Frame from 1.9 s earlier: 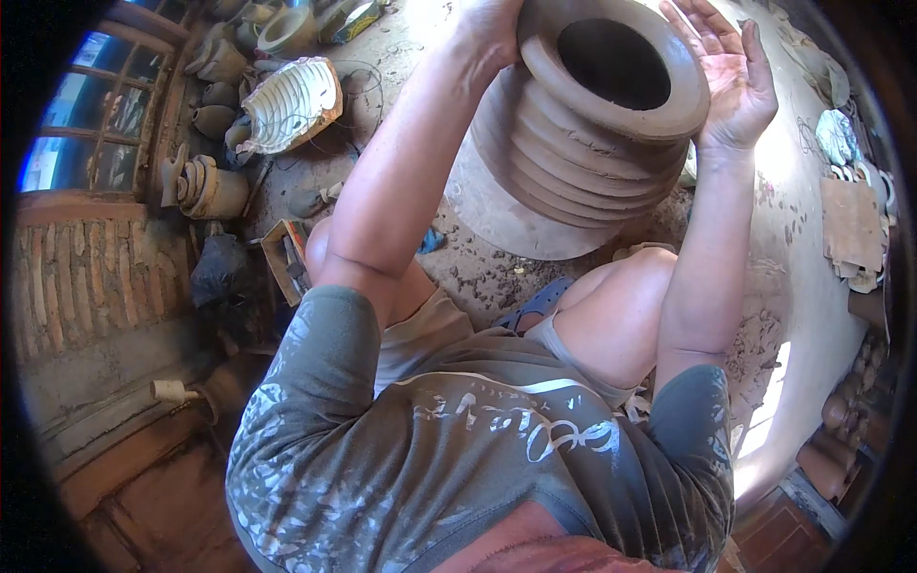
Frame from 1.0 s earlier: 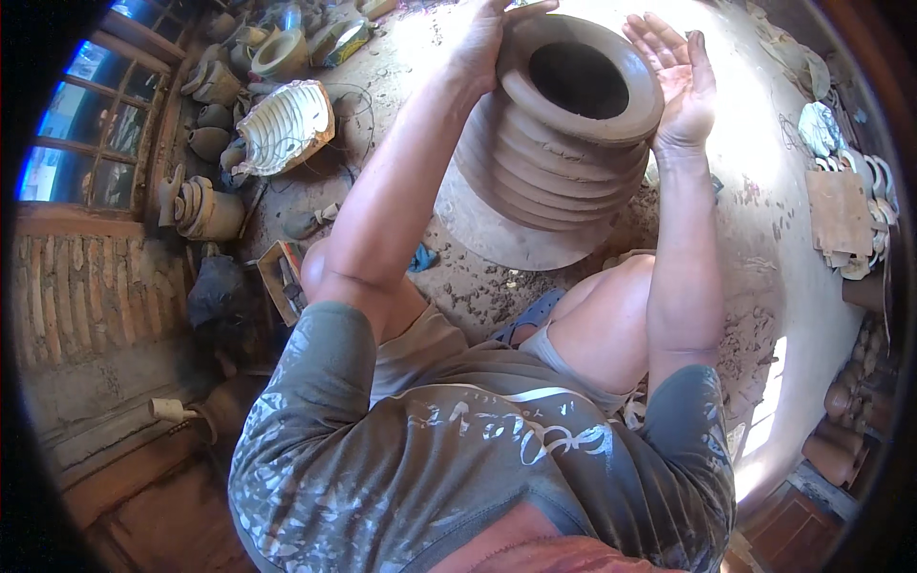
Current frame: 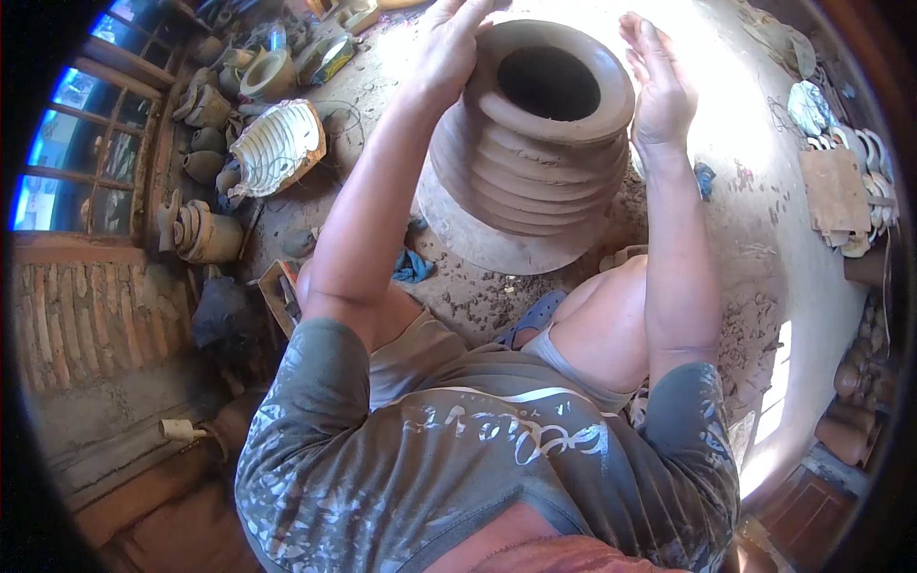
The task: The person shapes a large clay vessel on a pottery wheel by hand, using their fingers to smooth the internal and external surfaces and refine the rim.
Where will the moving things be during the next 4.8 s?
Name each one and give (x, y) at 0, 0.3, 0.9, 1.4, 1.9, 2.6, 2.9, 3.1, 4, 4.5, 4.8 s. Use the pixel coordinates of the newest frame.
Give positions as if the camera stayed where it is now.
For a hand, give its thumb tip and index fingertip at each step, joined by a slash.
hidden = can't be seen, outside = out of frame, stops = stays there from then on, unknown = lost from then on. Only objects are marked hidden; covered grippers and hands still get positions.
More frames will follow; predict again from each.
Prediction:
left hand: outside (562, 47)/(547, 43) (560, 44)/(536, 47) (561, 45)/(534, 45) (521, 264)/(513, 286) (514, 253)/(518, 255) (479, 260)/(466, 244) (488, 264)/(470, 246) (472, 264)/(447, 226) (453, 256)/(437, 218) (507, 278)/(486, 252)
right hand: (659, 38)/(643, 23) (641, 159)/(640, 151) (560, 210)/(601, 167) (523, 225)/(574, 170) (515, 292)/(522, 256) (534, 267)/(537, 252) (565, 201)/(573, 190) (560, 187)/(567, 178) (552, 171)/(580, 184) (621, 163)/(626, 146) (575, 208)/(594, 163)

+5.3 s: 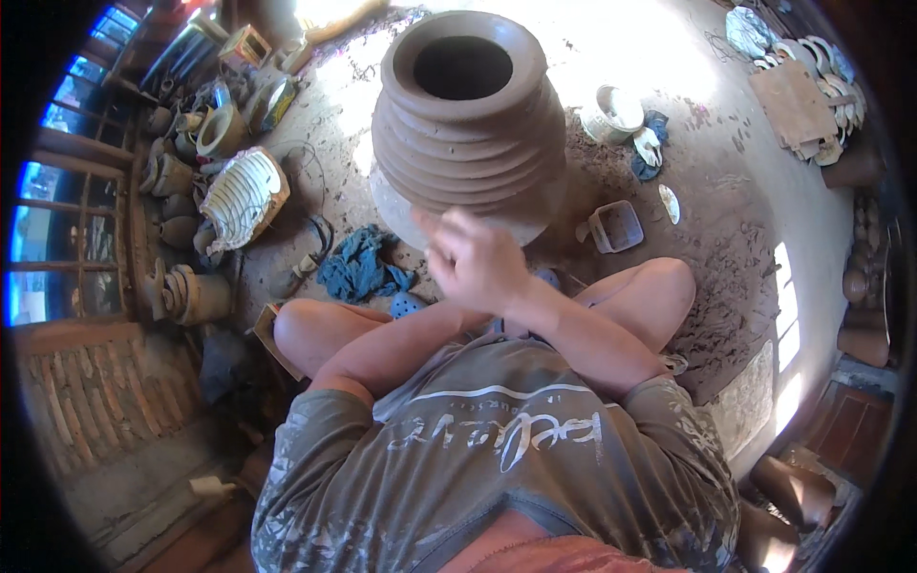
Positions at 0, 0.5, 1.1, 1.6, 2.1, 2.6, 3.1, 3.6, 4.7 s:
round pottery wheel: (480, 222) (480, 222) (480, 222) (478, 233) (468, 234) (457, 230) (461, 234) stops
left hand: (529, 270)/(522, 256) (493, 270)/(497, 293) (511, 267)/(515, 278) (455, 241)/(435, 234) (487, 269)/(463, 250) (509, 264)/(495, 246) (481, 264)/(468, 251) (441, 259)/(424, 236) (480, 273)/(456, 253)
right hand: (445, 244)/(426, 206) (501, 292)/(499, 277) (516, 280)/(513, 267) (521, 275)/(518, 268) (532, 237)/(533, 232) (503, 172)/(497, 162) (487, 166)/(479, 158) (480, 169)/(474, 165) (530, 177)/(536, 126)

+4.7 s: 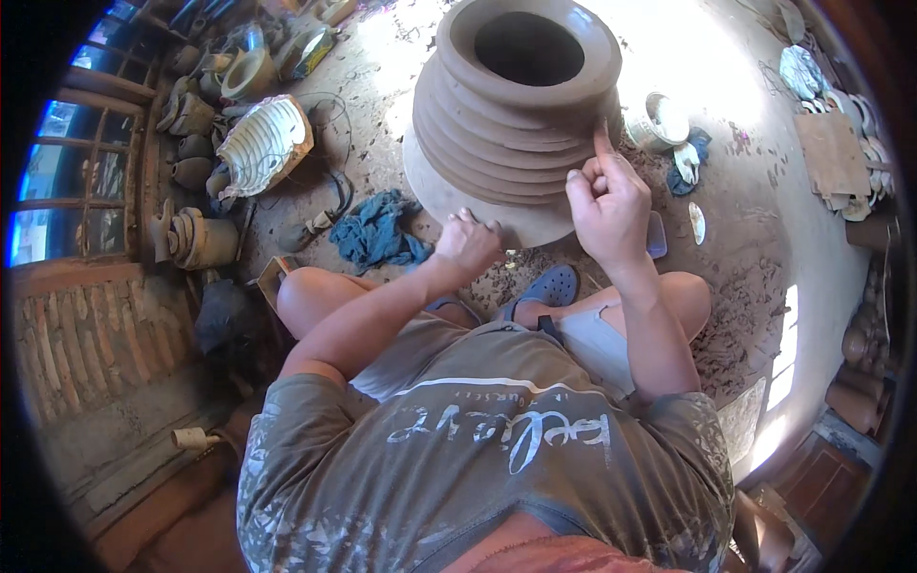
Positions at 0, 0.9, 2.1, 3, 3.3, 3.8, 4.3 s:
large ribbed clay vessel: (517, 103) (517, 97) (514, 96) (530, 90) (528, 90) (526, 94) (519, 105)
left hand: (501, 259)/(480, 235) (531, 234)/(532, 269) (508, 241)/(485, 221) (547, 245)/(535, 225) (522, 243)/(512, 223) (470, 235)/(467, 223) (442, 213)/(443, 198)
right hand: (578, 176)/(594, 124) (545, 264)/(544, 248) (578, 244)/(580, 232) (512, 155)/(509, 146) (500, 149)/(495, 143) (505, 152)/(504, 151) (519, 159)/(510, 151)

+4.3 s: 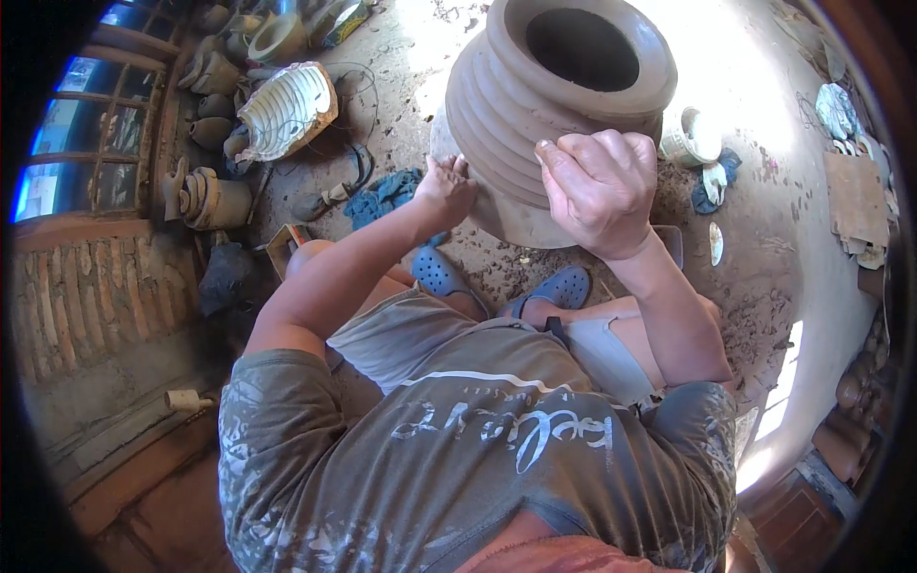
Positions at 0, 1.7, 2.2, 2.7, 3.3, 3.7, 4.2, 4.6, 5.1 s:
large ribbed clay vessel: (556, 100) (553, 95) (548, 91) (553, 93) (550, 94) (537, 92) (563, 100) stops
round pottery wheel: (513, 219) (521, 214) (488, 202) (503, 208) (515, 215) (516, 216) (526, 216) stops
left hand: (464, 200)/(467, 185) (566, 268)/(567, 258) (578, 247)/(577, 239) (555, 269)/(552, 261) (457, 230)/(455, 217) (425, 181)/(425, 173) (516, 251)/(509, 253) (550, 245)/(550, 284) (579, 245)/(574, 256)
right hand: (555, 161)/(548, 151) (657, 120)/(650, 127) (543, 187)/(554, 198) (582, 181)/(545, 136) (613, 178)/(559, 139) (677, 171)/(650, 138) (556, 269)/(563, 239) (556, 279)/(556, 262) (579, 264)/(581, 247)

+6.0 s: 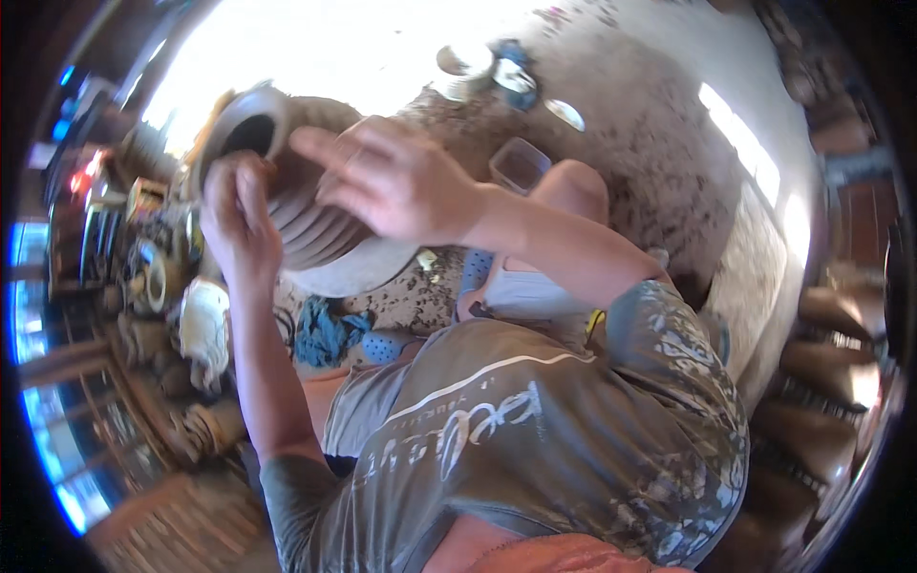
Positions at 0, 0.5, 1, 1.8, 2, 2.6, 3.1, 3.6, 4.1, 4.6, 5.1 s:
small lump of clay: hidden hidden hidden hidden (676, 202) (538, 152) (425, 234) (397, 264) (397, 264) hidden hidden
left hand: (253, 162)/(258, 166) (270, 182)/(232, 149) (234, 207)/(217, 197) (241, 207)/(218, 198) (247, 199)/(226, 189) (511, 204)/(436, 127) (421, 251)/(409, 243) (397, 271)/(421, 266) (395, 274)/(404, 261) (208, 183)/(193, 168) (198, 202)/(200, 182)
right hand: (322, 202)/(292, 144) (624, 169)/(629, 158) (672, 194)/(671, 182) (672, 195)/(675, 189) (674, 198)/(677, 195) (540, 162)/(527, 143) (429, 250)/(411, 246) (415, 290)/(392, 267) (458, 251)/(447, 236) (645, 214)/(655, 216) (619, 202)/(625, 208)

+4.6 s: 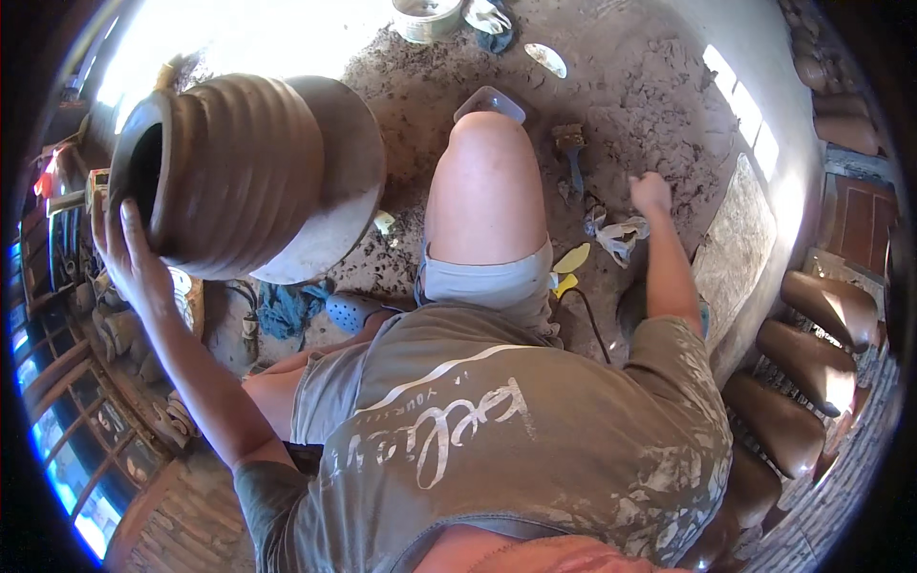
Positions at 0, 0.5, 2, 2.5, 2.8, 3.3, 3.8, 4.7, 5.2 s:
small lump of clay: hidden hidden (366, 258) (343, 293) (265, 303) (307, 271) (333, 265) (323, 283) hidden
left hand: (127, 206)/(113, 188) (118, 236)/(122, 203) (381, 269)/(359, 237) (328, 287)/(364, 302) (267, 300)/(290, 296) (282, 271)/(315, 257) (323, 266)/(344, 264) (317, 282)/(341, 279) (109, 212)/(103, 225)
right hand: (632, 179)/(643, 181) (604, 161)/(611, 166) (385, 270)/(368, 255) (367, 302)/(349, 294) (384, 167)/(381, 153) (343, 155)/(337, 138) (336, 282)/(323, 269) (328, 294)/(320, 279) (302, 220)/(287, 196)

